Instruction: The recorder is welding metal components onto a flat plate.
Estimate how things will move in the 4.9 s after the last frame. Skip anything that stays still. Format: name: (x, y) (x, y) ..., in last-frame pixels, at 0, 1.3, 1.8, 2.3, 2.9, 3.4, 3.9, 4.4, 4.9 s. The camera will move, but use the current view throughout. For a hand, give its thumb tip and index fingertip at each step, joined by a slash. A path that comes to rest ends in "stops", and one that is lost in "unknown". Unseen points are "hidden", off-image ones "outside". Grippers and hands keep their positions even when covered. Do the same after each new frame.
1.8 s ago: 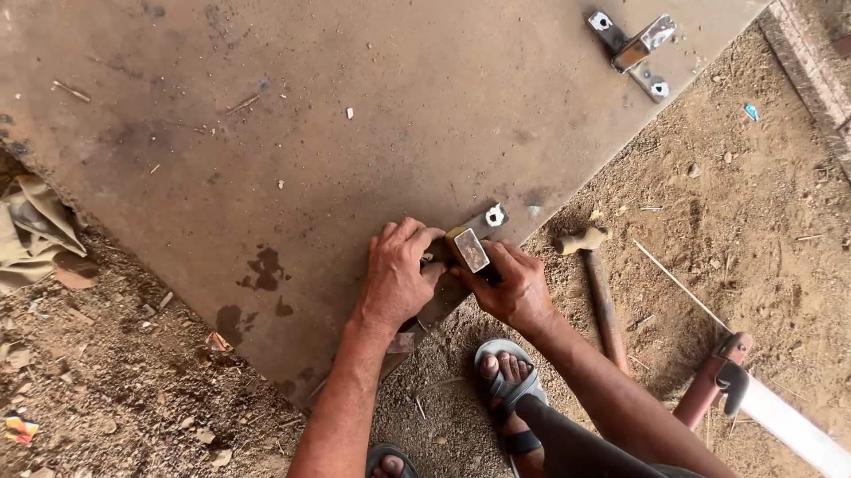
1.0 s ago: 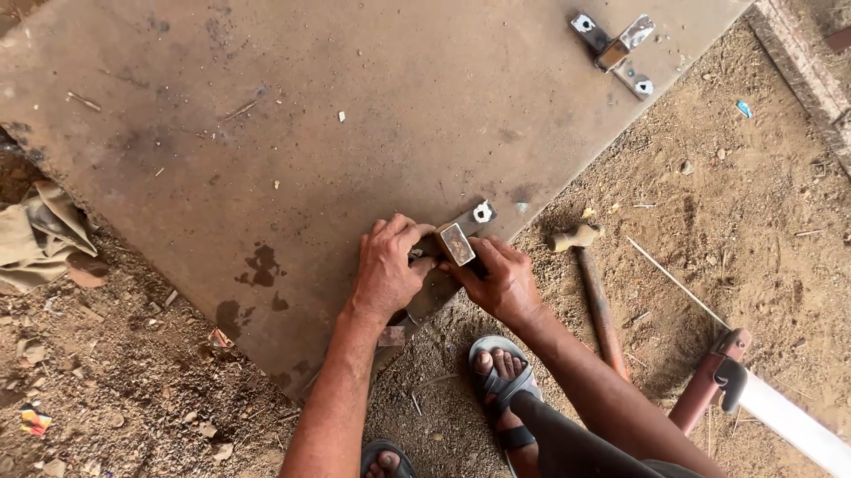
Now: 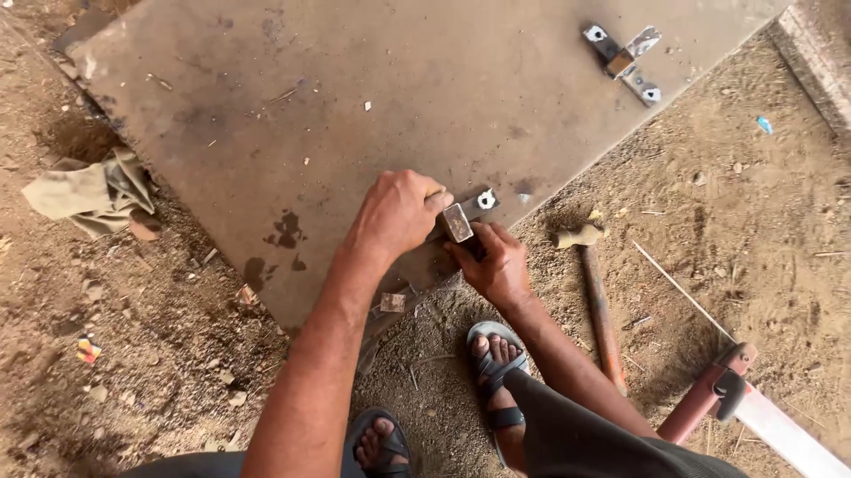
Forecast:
right hand: (450, 246)/(469, 225) (452, 242)/(468, 218) (458, 247)/(438, 186) (455, 246)/(441, 180) (453, 246)/(438, 181) (455, 247)/(442, 175) (455, 244)/(446, 170) (455, 243)/(447, 168) (538, 243)/(572, 175)

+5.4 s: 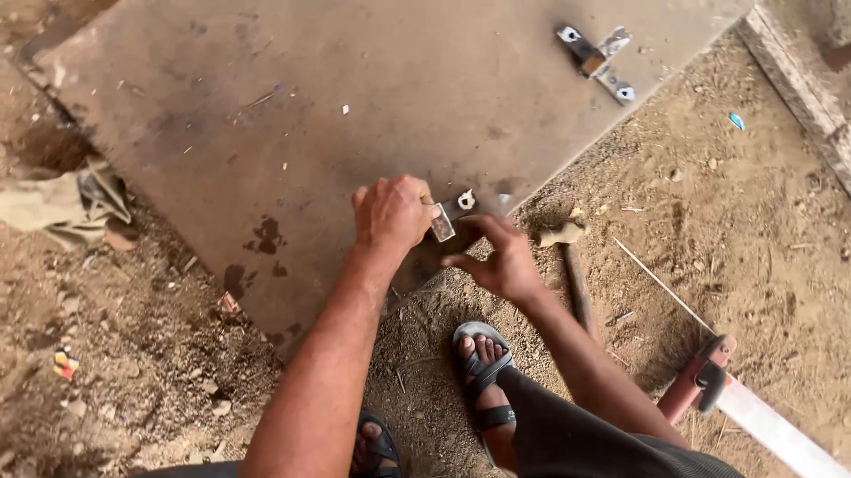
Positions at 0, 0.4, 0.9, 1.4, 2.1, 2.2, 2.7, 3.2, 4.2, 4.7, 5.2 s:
red electrode holder with welding rod: (698, 376) (698, 376) (698, 376) (698, 376) (686, 382) (686, 384) (692, 390) (733, 356) (686, 326) (695, 332) (681, 332)
right hand: (451, 261)/(464, 219) (435, 247)/(451, 229) (435, 247)/(450, 228) (444, 250)/(456, 223) (697, 366)/(695, 391) (701, 370)/(694, 386) (722, 390)/(708, 393) (798, 382)/(725, 343) (618, 384)/(683, 318) (623, 378)/(686, 310) (625, 379)/(682, 314)

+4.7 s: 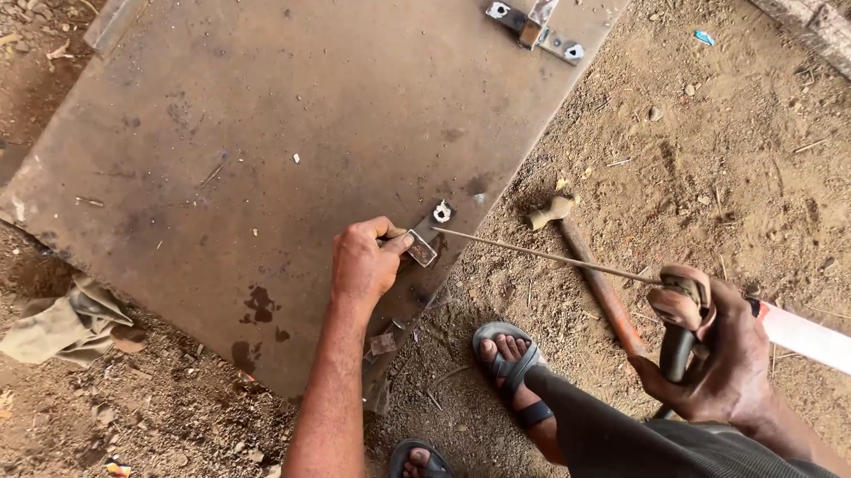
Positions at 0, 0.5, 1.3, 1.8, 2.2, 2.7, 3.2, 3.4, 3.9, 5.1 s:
red electrode holder with welding rod: (681, 316) (670, 315) (673, 322) (662, 316) (661, 319) (659, 323) (680, 314) (678, 313) (729, 270) (656, 320)
right hand: (636, 357)/(685, 273) (639, 356)/(684, 275) (635, 356)/(681, 277) (636, 356)/(671, 281) (637, 363)/(674, 279) (634, 351)/(682, 277) (642, 348)/(690, 272) (640, 356)/(676, 275) (710, 275)/(715, 256) (422, 276)/(437, 249)

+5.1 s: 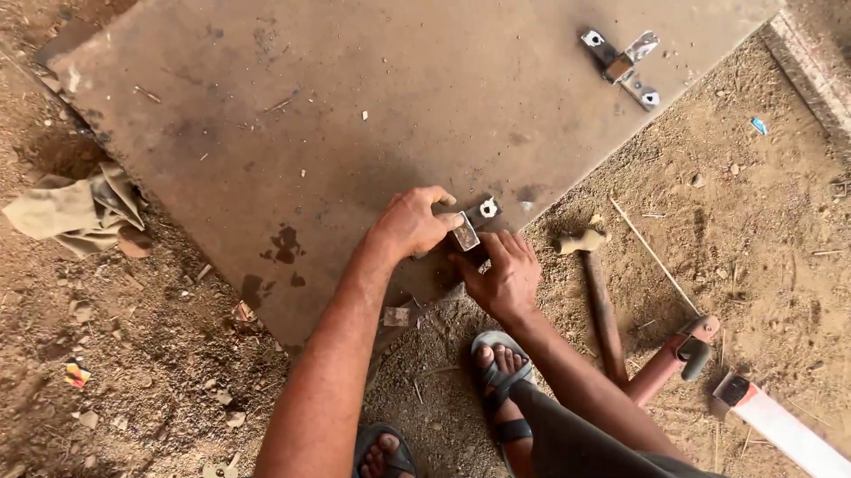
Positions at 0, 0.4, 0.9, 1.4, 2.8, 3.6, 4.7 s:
red electrode holder with welding rod: (674, 357) (674, 357) (674, 357) (674, 357) (674, 357) (701, 374) (718, 348)
left hand: (460, 220)/(447, 201) (460, 220)/(446, 201) (460, 219)/(447, 201) (458, 218)/(445, 204) (456, 214)/(443, 218) (464, 221)/(452, 219) (461, 223)/(450, 222)
right hand: (453, 257)/(476, 236) (456, 251)/(478, 236) (457, 252)/(477, 236) (459, 251)/(478, 236) (604, 292)/(638, 275) (727, 366)/(707, 357) (652, 400)/(694, 318)

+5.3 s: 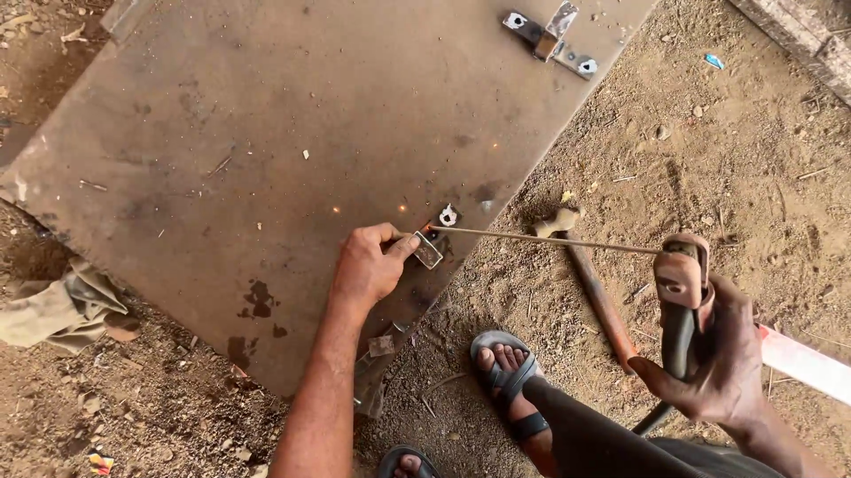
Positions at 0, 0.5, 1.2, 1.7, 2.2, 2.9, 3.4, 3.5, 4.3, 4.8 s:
red electrode holder with welding rod: (682, 285) (668, 277) (675, 287) (674, 284) (669, 263) (689, 266) (672, 260) (672, 257) stops
right hand: (640, 359)/(703, 279) (631, 356)/(682, 271) (636, 358)/(690, 280) (634, 360)/(689, 276) (639, 346)/(681, 265) (651, 347)/(699, 263) (643, 342)/(684, 260) (643, 341)/(683, 259) (646, 342)/(690, 256) (648, 338)/(686, 252)

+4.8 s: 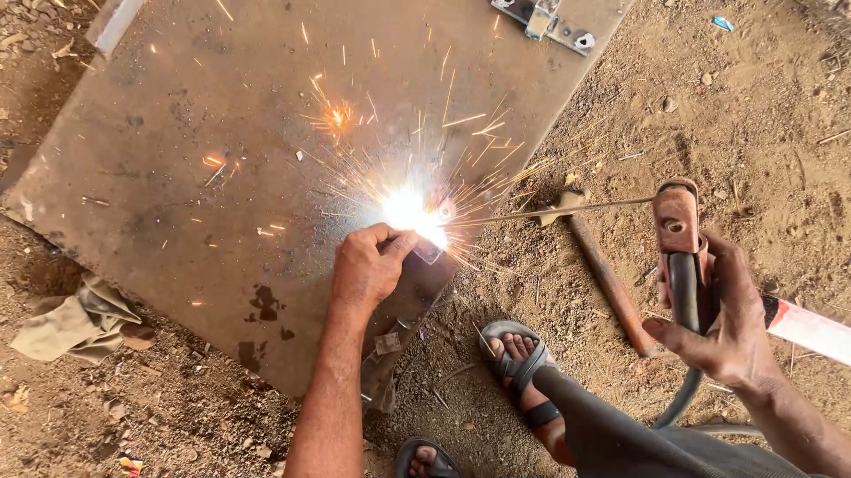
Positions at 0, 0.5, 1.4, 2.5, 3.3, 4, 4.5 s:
short rectangular metal block: (427, 248) (427, 250) (425, 246) (426, 240) (422, 236) (424, 254) (437, 222)
red electrode holder with welding rod: (679, 239) (672, 238) (675, 240) (694, 317) (695, 310) stops
left hand: (414, 237)/(406, 237) (416, 235)/(405, 236) (412, 237)/(403, 243) (406, 266)/(385, 246) (403, 266)/(392, 249) (400, 272)/(386, 250) (404, 271)/(389, 258)
right hand: (652, 325)/(692, 235) (649, 323)/(691, 234) (645, 326)/(693, 229) (700, 289)/(722, 273) (423, 259)/(436, 238) (437, 264)/(440, 250) (439, 234)/(441, 219)

